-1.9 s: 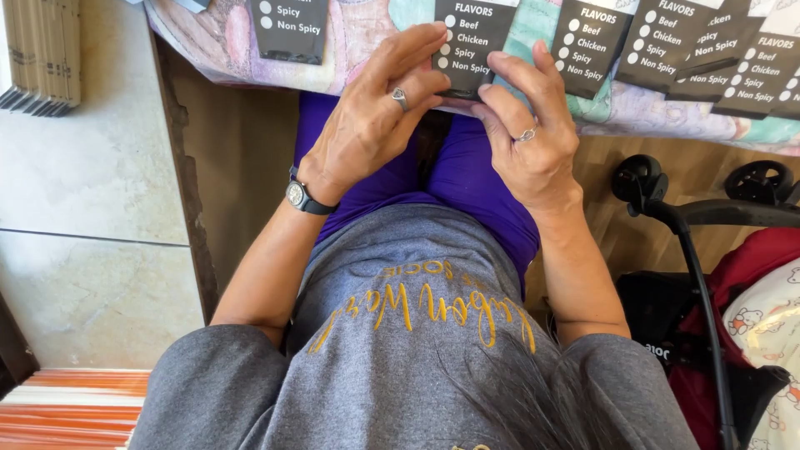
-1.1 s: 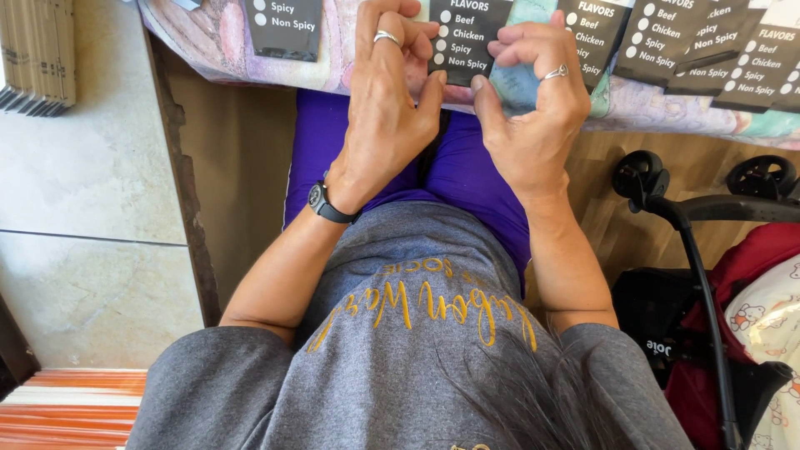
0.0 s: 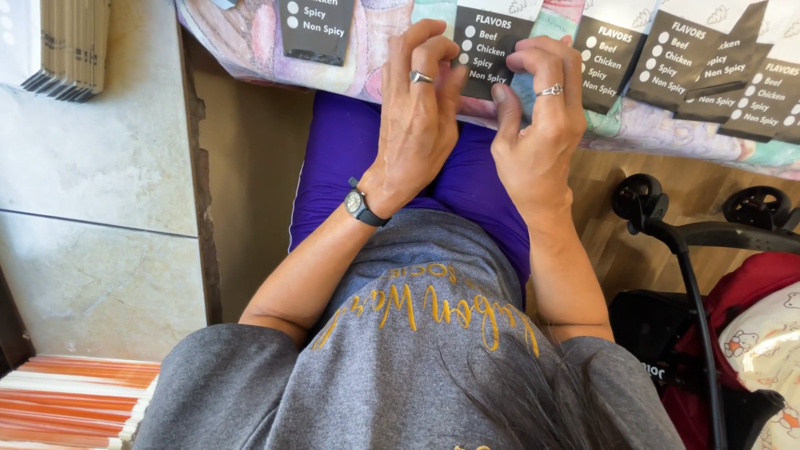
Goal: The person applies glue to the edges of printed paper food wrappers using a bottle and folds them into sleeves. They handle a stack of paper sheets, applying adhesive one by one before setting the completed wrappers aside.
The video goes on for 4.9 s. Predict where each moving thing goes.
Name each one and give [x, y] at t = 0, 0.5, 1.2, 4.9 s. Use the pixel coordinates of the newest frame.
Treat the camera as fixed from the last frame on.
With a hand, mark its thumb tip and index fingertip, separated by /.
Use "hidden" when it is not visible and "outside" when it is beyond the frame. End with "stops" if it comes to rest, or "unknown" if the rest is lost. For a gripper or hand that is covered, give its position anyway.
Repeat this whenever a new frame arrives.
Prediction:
black-and-white shawarma wrapper: [491, 41] [502, 35] [602, 37] outside
black-and-white shawarma wrapper: [316, 29] [320, 6] [488, 33] outside
left hand: [455, 66]/[455, 51] [389, 8]/outside [449, 95]/[462, 53] unknown
right hand: [511, 81]/[511, 70] [514, 80]/[503, 60] [476, 93]/[492, 72] [574, 89]/[573, 38]

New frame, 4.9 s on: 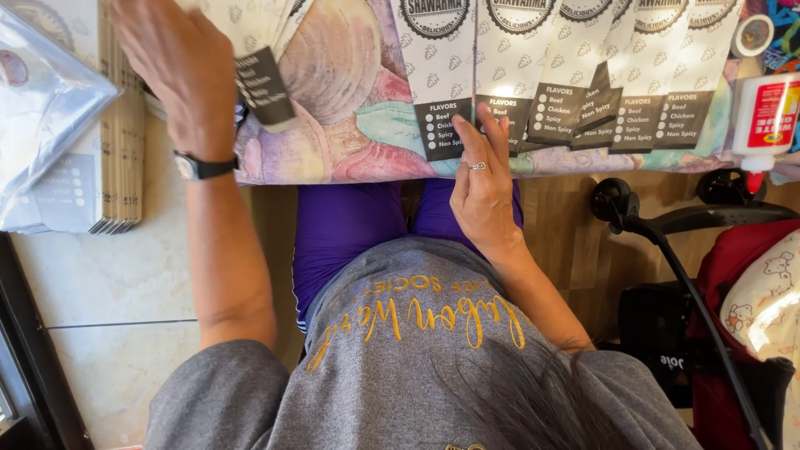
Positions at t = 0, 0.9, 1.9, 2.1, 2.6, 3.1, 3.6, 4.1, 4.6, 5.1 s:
black-and-white shawarma wrapper: [512, 65] [507, 85] [507, 85] [507, 85] [507, 85] [507, 85] [507, 85] hidden hidden hidden
stack of folded shawarma wrappers: [619, 69] [619, 69] [619, 69] [619, 69] [619, 69] [619, 69] [619, 69] [525, 84] [524, 94] [517, 88]
pastel patterned tablecloth: [381, 100] [381, 100] [403, 108] [404, 104] [405, 105] [409, 113] [472, 126] stops
right hand: [475, 151]/[460, 122] [676, 113]/[691, 94] [699, 134]/[705, 127] [691, 144]/[710, 130] [711, 162]/[675, 162] [699, 167]/[692, 184] [662, 98]/[668, 84] [543, 88]/[600, 70] [524, 78]/[565, 49] [552, 73]/[566, 67]

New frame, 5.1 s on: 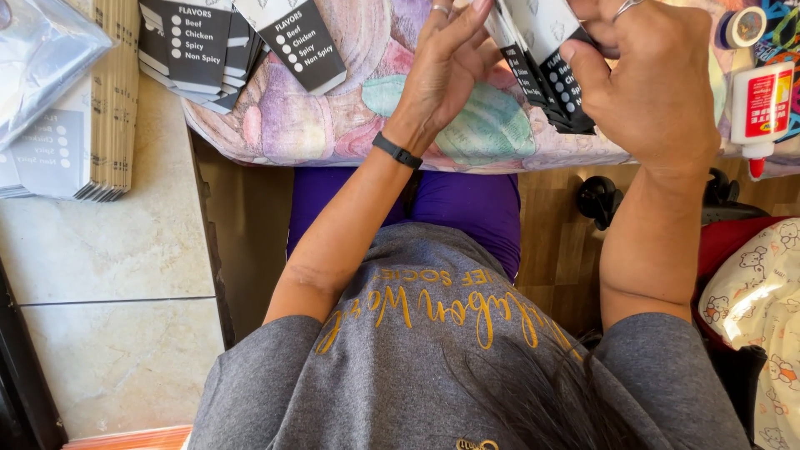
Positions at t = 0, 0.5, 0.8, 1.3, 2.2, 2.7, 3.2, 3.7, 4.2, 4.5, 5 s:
stack of folded shawarma wrappers: [538, 53] [525, 71] [532, 61] [527, 38] [513, 54] [512, 38] [514, 44] stops
left hand: [484, 9]/outside [492, 14]/outside [485, 17]/[440, 39] [468, 6]/outside [429, 47]/outside [458, 27]/outside [455, 36]/[432, 1] [457, 41]/[445, 6] stops
right hand: [570, 41]/[587, 33] [601, 71]/[618, 28] [584, 84]/[605, 30] [514, 132]/[662, 19] [591, 73]/[663, 33] [617, 91]/[670, 37] [630, 68]/[642, 71] [635, 72]/[642, 69] [649, 57]/[646, 62] [650, 52]/[656, 53] [652, 35]/[655, 37]

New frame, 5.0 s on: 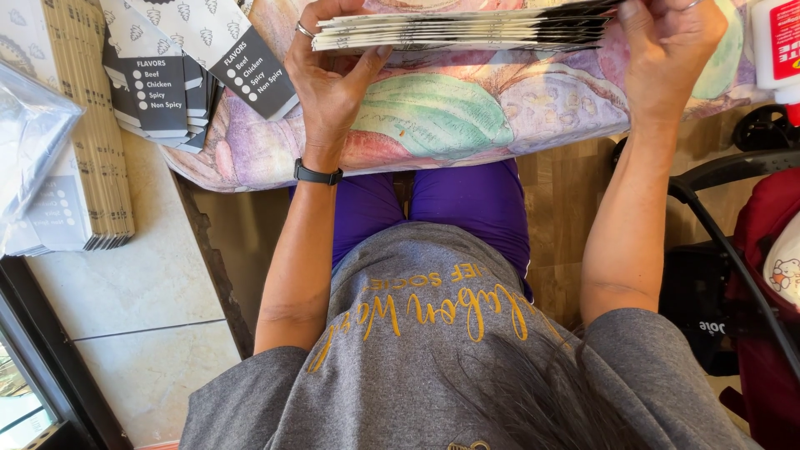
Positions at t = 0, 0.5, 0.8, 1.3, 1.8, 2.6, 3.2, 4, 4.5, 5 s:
stack of folded shawarma wrappers: [462, 29] [459, 31] [459, 31] [457, 30] [458, 31] [446, 48] [426, 224] [390, 263] [343, 236] [404, 227]
left hand: [388, 39]/[361, 13] [385, 39]/[361, 18] [383, 40]/[359, 21] [381, 41]/[357, 18] [380, 37]/outside [369, 53]/[349, 25] [476, 242]/[470, 261] [367, 250]/[417, 266] [367, 233]/[355, 237] [436, 260]/[446, 249]
right hand: outside outside/[618, 8] [605, 17]/[614, 18] [611, 6]/[611, 6] [571, 34]/[595, 18] [577, 47]/[599, 39] [528, 250]/[544, 216] [454, 294]/[450, 273] [527, 195]/[517, 187] [458, 254]/[448, 244]

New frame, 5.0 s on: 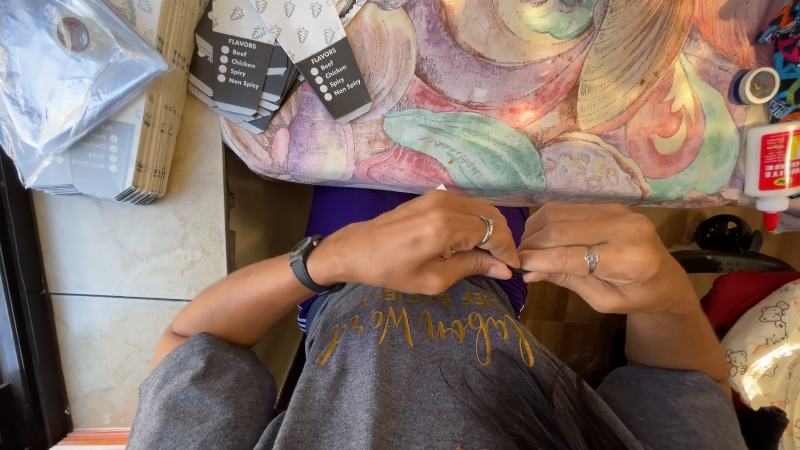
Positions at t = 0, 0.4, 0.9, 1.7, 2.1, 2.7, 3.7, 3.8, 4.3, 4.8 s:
stack of folded shawarma wrappers: [481, 244] [477, 229] [489, 209] [508, 77] hidden hidden hidden hidden hidden hidden
black-and-white shawarma wrapper: [320, 49] [320, 49] [320, 49] [320, 49] [332, 68] [439, 102] [450, 121] [449, 121] [448, 122] [512, 128]
loose pile of unfolded shawarma wrappers: [242, 63] [242, 63] [242, 63] [242, 63] [242, 63] [242, 63] [242, 63] [242, 63] [242, 63] [292, 87]
left hand: [510, 277]/[515, 270] [495, 228]/[489, 221] [492, 259]/[494, 178] [373, 64]/[371, 28] [355, 98]/[354, 68] [440, 167]/[439, 148] [439, 164]/[440, 162] [433, 162]/[438, 162] [424, 163]/[440, 161] unknown
right hand: [530, 276]/[517, 266] [554, 220]/[541, 227] [547, 200]/[552, 196] [604, 91]/[628, 78] [592, 2]/outside [457, 165]/[453, 149] [457, 164]/[464, 168] [457, 164]/[466, 167] [469, 166]/[462, 165] [495, 164]/[495, 143]

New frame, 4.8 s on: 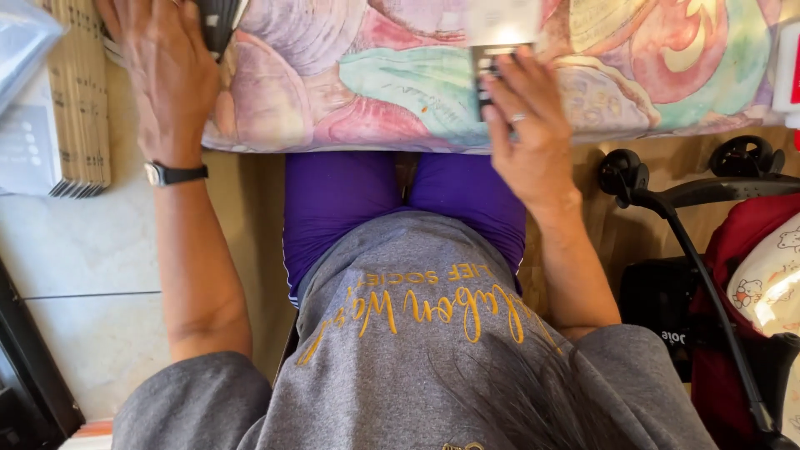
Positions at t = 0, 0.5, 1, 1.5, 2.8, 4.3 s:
black-and-white shawarma wrapper: [504, 53] [685, 33] [681, 58] [681, 58] [679, 75] [731, 95]
loose pile of unfolded shawarma wrappers: [237, 35] [287, 43] stops
black-and-white shawarma wrapper: hidden [433, 57] [519, 69] [520, 66] [574, 72] [661, 88]
black-and-white shawarma wrapper: hidden hidden [420, 46] [420, 46] [420, 46] [519, 70]
right hand: [487, 102]/[486, 75] [626, 71]/[620, 41] [515, 111]/[521, 84] [505, 124]/[520, 114] [667, 90]/[673, 67] [537, 118]/[540, 104]

